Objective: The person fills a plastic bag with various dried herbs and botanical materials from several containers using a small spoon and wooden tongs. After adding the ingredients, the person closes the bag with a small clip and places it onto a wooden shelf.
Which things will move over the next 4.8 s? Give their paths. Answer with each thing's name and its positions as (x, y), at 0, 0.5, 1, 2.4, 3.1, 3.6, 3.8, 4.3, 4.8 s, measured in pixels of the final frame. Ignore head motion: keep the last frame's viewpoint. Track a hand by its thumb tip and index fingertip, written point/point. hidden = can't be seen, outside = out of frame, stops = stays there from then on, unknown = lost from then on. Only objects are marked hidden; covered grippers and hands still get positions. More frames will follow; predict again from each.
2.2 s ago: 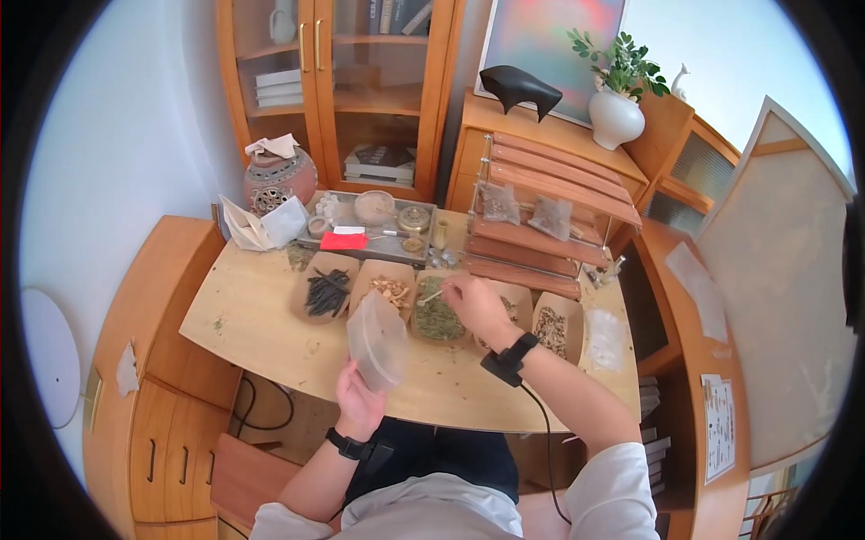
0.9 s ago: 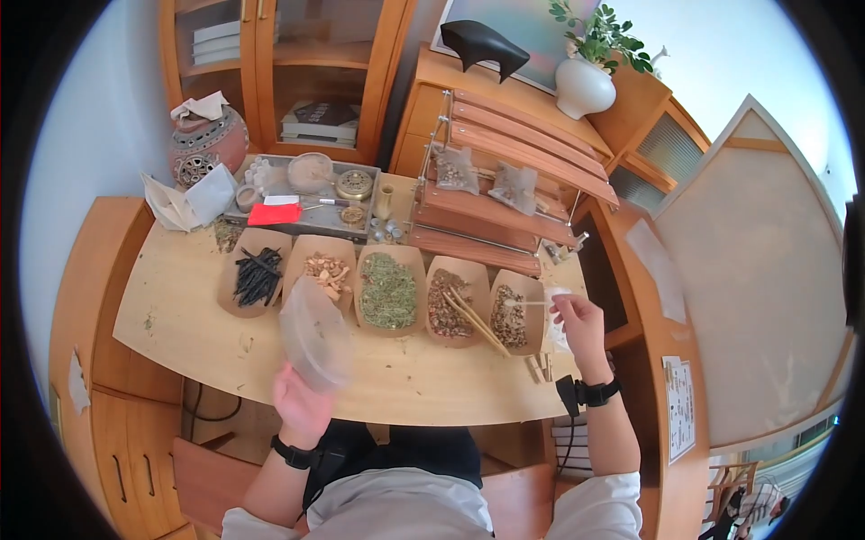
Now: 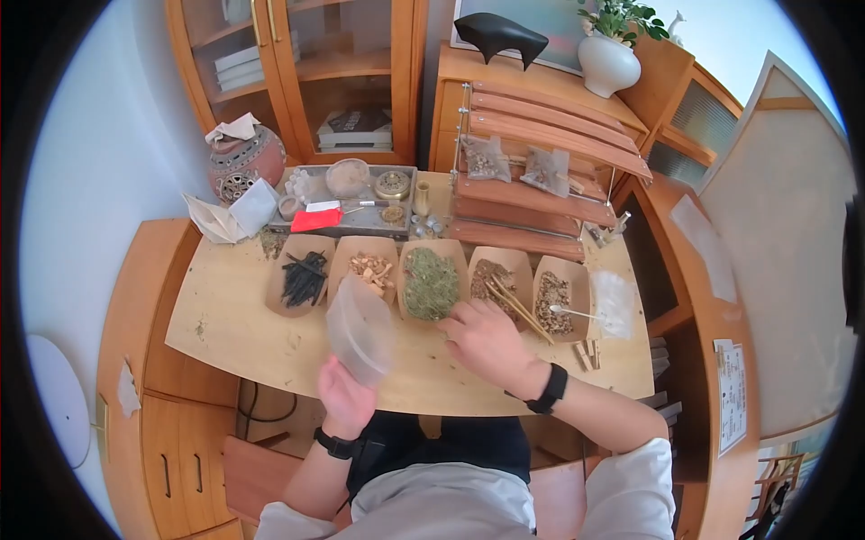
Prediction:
translucent plastic bag: (361, 331) (371, 338) (371, 324) (429, 353) (426, 360) (390, 338) stops
wooden tongs: (520, 309) (520, 309) (520, 309) (520, 309) (520, 309) (514, 304) (515, 299) (478, 283) (466, 282)
left hand: (331, 357)/(350, 328) (336, 358)/(360, 332) (340, 344)/(369, 323) (375, 345)/(411, 327) (394, 350)/(408, 333) (353, 340)/(383, 326) (354, 340)/(382, 326) (351, 338)/(376, 319) (350, 338)/(374, 322)
right hand: (457, 339)/(454, 334) (443, 335)/(445, 334) (428, 368)/(426, 352) (459, 352)/(467, 333) (439, 384)/(424, 338) (528, 324)/(538, 311) (535, 313)/(542, 305) (493, 283)/(500, 287) (485, 290)/(489, 284)

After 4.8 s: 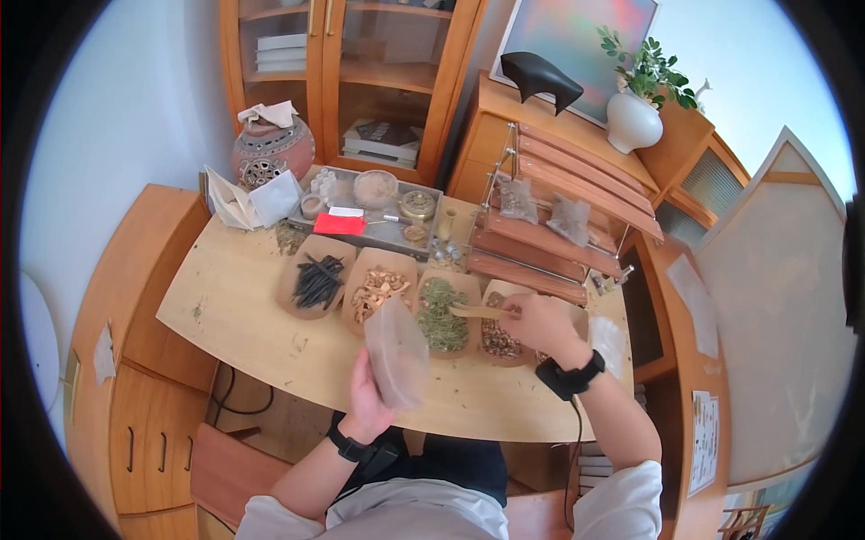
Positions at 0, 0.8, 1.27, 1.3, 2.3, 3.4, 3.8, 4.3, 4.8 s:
translucent plastic bag: (397, 354) (399, 353) (403, 354) (403, 354) hidden (399, 343) (402, 342) (411, 335) (419, 335)
wooden tongs: (484, 312) (474, 320) (471, 317) (471, 317) (455, 297) (468, 313) (479, 305) (480, 311) (480, 331)
right hand: (503, 322)/(505, 317) (487, 331)/(490, 329) (483, 327)/(484, 323) (484, 327)/(485, 323) (472, 302)/(477, 305) (479, 315)/(486, 320) (497, 311)/(494, 321) (511, 322)/(503, 330) (499, 341)/(503, 336)

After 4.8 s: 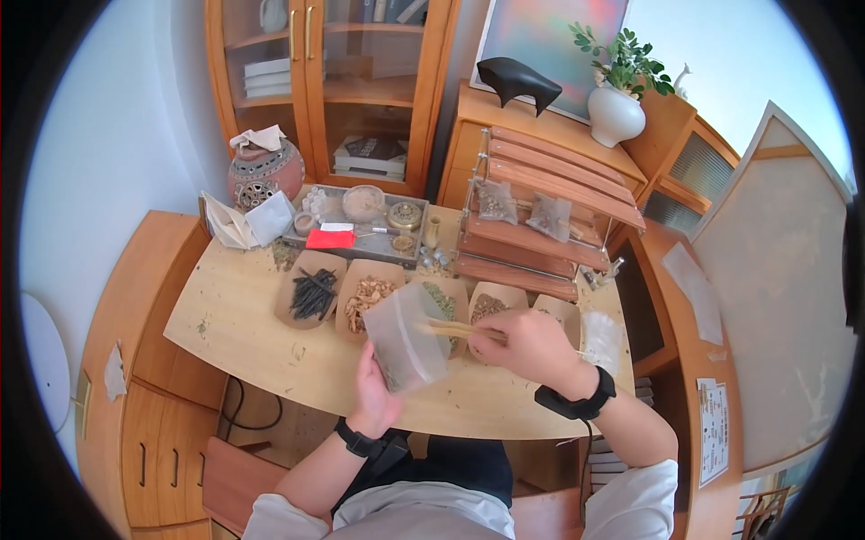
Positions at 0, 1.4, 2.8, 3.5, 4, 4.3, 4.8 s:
translucent plastic bag: (407, 337) (385, 340) stops
wooden tongs: (459, 329) (454, 317) (461, 313) (462, 302) (480, 306) (465, 311) (459, 317)
left hand: (372, 341)/(395, 325) (351, 351)/(366, 333) stops
right hand: (477, 338)/(482, 333) (467, 322)/(469, 325) (483, 323)/(486, 324) (476, 305)/(481, 305) (494, 303)/(500, 308) (479, 310)/(485, 315) (471, 323)/(474, 327)

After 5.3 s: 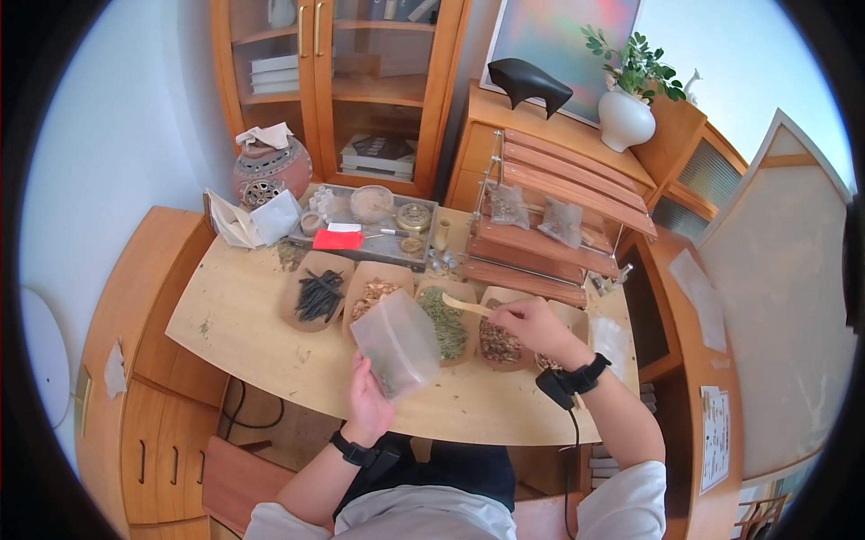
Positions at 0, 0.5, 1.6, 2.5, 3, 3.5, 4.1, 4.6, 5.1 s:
wooden tongs: (474, 308) (451, 331) (488, 323) (466, 322) (470, 312) (456, 329) (462, 331) (453, 326) (460, 318)
right hand: (495, 318)/(493, 319) (482, 339)/(483, 342) (502, 327)/(508, 329) (474, 330)/(485, 334) (485, 324)/(491, 325) (479, 343)/(480, 341) (489, 348)/(493, 342) (468, 335)/(476, 341) (475, 319)/(482, 322)

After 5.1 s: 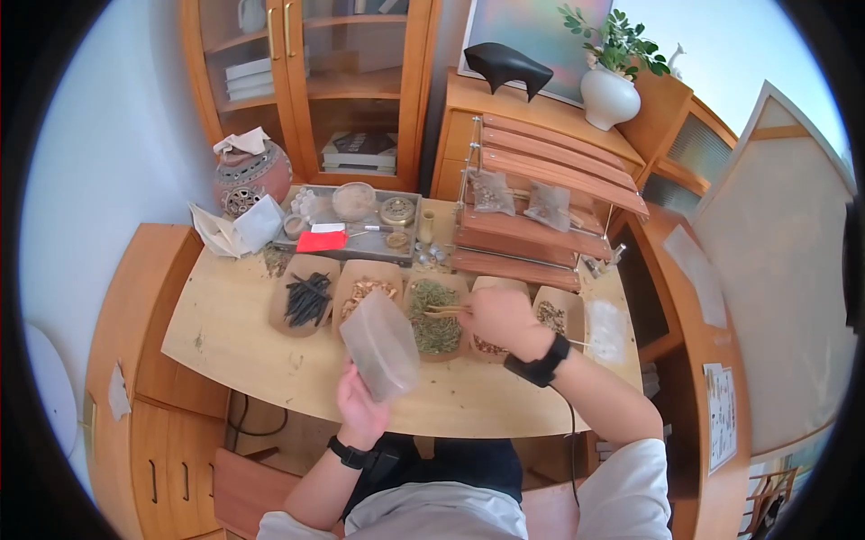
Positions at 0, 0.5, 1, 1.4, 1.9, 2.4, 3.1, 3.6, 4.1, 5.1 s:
wooden tongs: (450, 312) (459, 303) (464, 293) (481, 308) (463, 308) (461, 306) (456, 307) (451, 306) (451, 306) (465, 329)
right hand: (465, 312)/(472, 315) (477, 306)/(480, 307) (483, 292)/(484, 294) (496, 302)/(508, 306) (473, 307)/(480, 313) (480, 310)/(484, 312) (470, 309)/(476, 309) (470, 312)/(468, 313) (480, 316)/(475, 320) (478, 330)/(484, 341)

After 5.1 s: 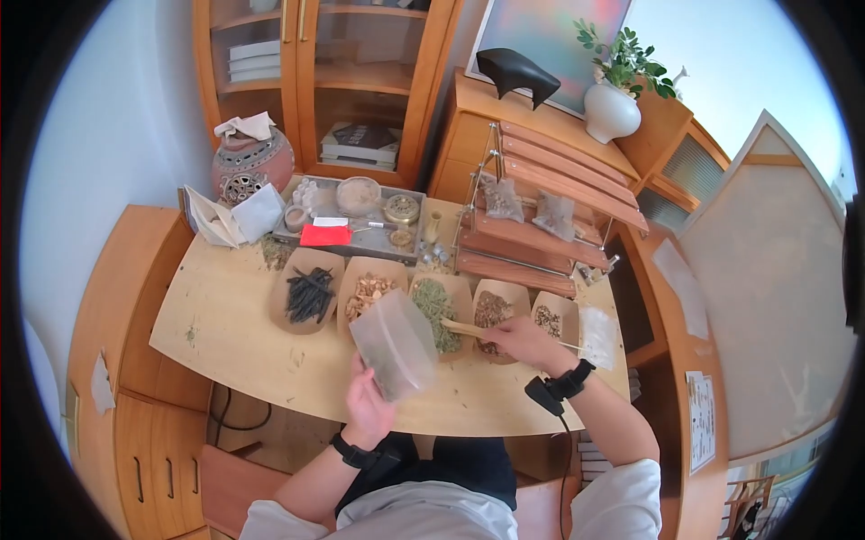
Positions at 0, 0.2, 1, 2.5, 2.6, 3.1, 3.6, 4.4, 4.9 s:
wooden tongs: (472, 331) (462, 325) (469, 315) (463, 315) (468, 308) (468, 315) (463, 312) (455, 325) (461, 335)
right hand: (486, 332)/(489, 343) (472, 330)/(479, 338) (490, 327)/(489, 328) (480, 321)/(484, 326) (489, 312)/(494, 318) (481, 317)/(484, 318) (477, 319)/(478, 322) (485, 337)/(481, 338) (493, 348)/(493, 343)

